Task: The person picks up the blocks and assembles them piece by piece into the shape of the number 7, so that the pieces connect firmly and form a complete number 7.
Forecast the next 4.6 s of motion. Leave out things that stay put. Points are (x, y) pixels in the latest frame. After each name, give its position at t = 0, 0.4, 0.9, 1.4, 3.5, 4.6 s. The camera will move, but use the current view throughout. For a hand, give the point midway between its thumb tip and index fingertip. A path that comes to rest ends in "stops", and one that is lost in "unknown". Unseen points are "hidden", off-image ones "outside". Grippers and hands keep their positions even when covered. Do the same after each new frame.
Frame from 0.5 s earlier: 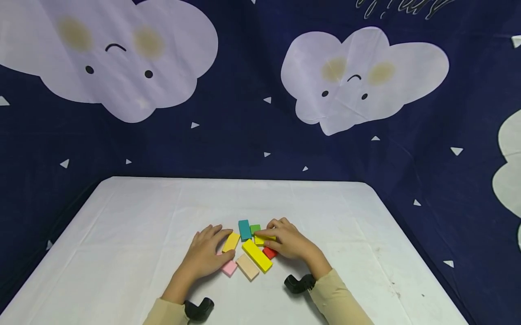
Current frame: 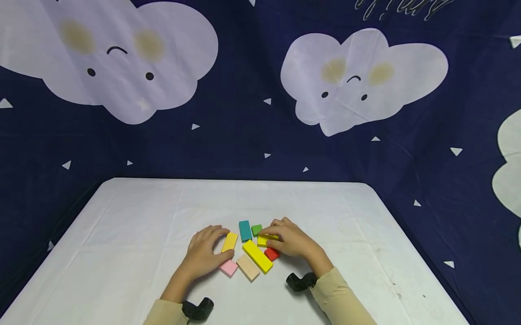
short bright yellow block: (266, 240) (269, 240) (271, 239) (275, 239) (286, 236) (294, 265)
right hand: (263, 240) (267, 239) (269, 239) (272, 240) (285, 240) (294, 270)

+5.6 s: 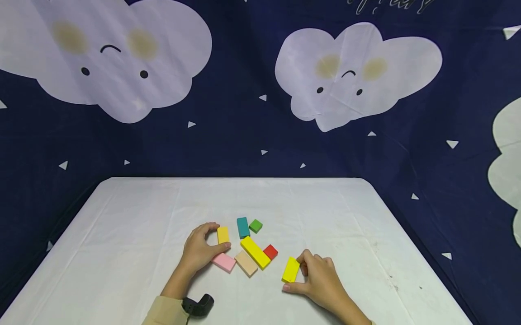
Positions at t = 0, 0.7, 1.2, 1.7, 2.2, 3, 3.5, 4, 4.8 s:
pale yellow block: (223, 235) (223, 235) (223, 235) (223, 234) (223, 234) (226, 228) (253, 224) (278, 230) (290, 238)
left hand: (224, 235) (223, 235) (223, 234) (223, 234) (225, 235) (228, 229) (255, 225) (281, 231) (292, 240)

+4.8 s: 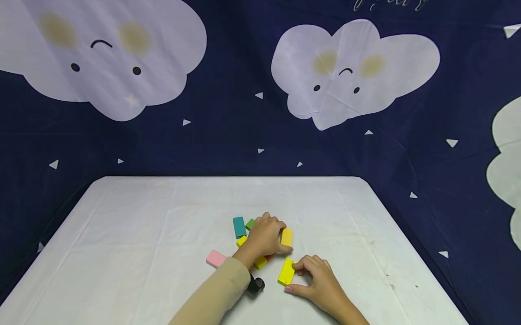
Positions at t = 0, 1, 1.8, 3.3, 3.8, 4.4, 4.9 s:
pale yellow block: (287, 238) (289, 244) (293, 249) stops
left hand: (289, 240) (290, 241) (293, 247) (293, 248) (292, 247) (278, 242) (257, 237)
right hand: (290, 280) (289, 281) (289, 282) (288, 281) (289, 280) (288, 276) (289, 268)

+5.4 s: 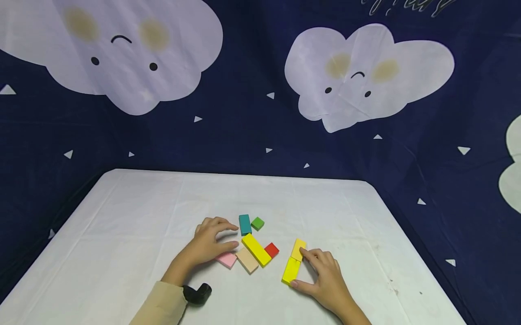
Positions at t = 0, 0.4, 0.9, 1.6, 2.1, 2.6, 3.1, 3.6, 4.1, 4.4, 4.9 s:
pink block: (226, 259) (226, 259) (224, 254) (224, 250) (224, 250) (223, 248) (223, 248) (224, 248) (223, 245) (223, 244) (238, 235)
left hand: (239, 238) (228, 248) (225, 250) (224, 251) (225, 252) (224, 249) (225, 249) (224, 249) (223, 245) (225, 244) (240, 236)

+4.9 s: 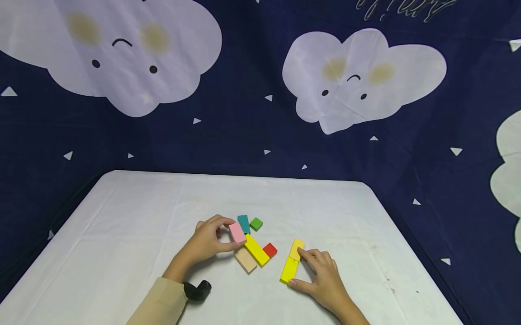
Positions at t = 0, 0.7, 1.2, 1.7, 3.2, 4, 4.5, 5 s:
pink block: (237, 233) (270, 222) (286, 226) (291, 227) (299, 229) stops
left hand: (239, 236) (272, 223) (286, 227) (293, 228) (300, 227) (302, 232) stops

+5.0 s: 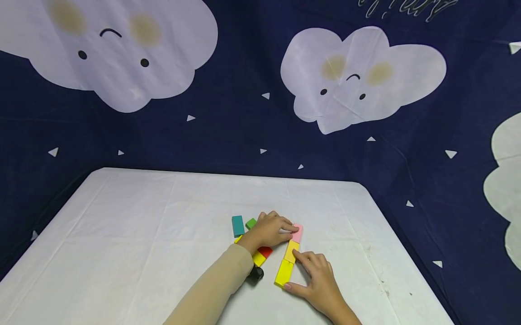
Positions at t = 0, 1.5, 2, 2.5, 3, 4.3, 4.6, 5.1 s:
left hand: (296, 233) (282, 235) (280, 249) (287, 267) (290, 271) (291, 278) stops
right hand: (288, 268) (290, 267) (296, 262) (302, 258) (303, 254) (279, 226) (264, 233) (250, 237)

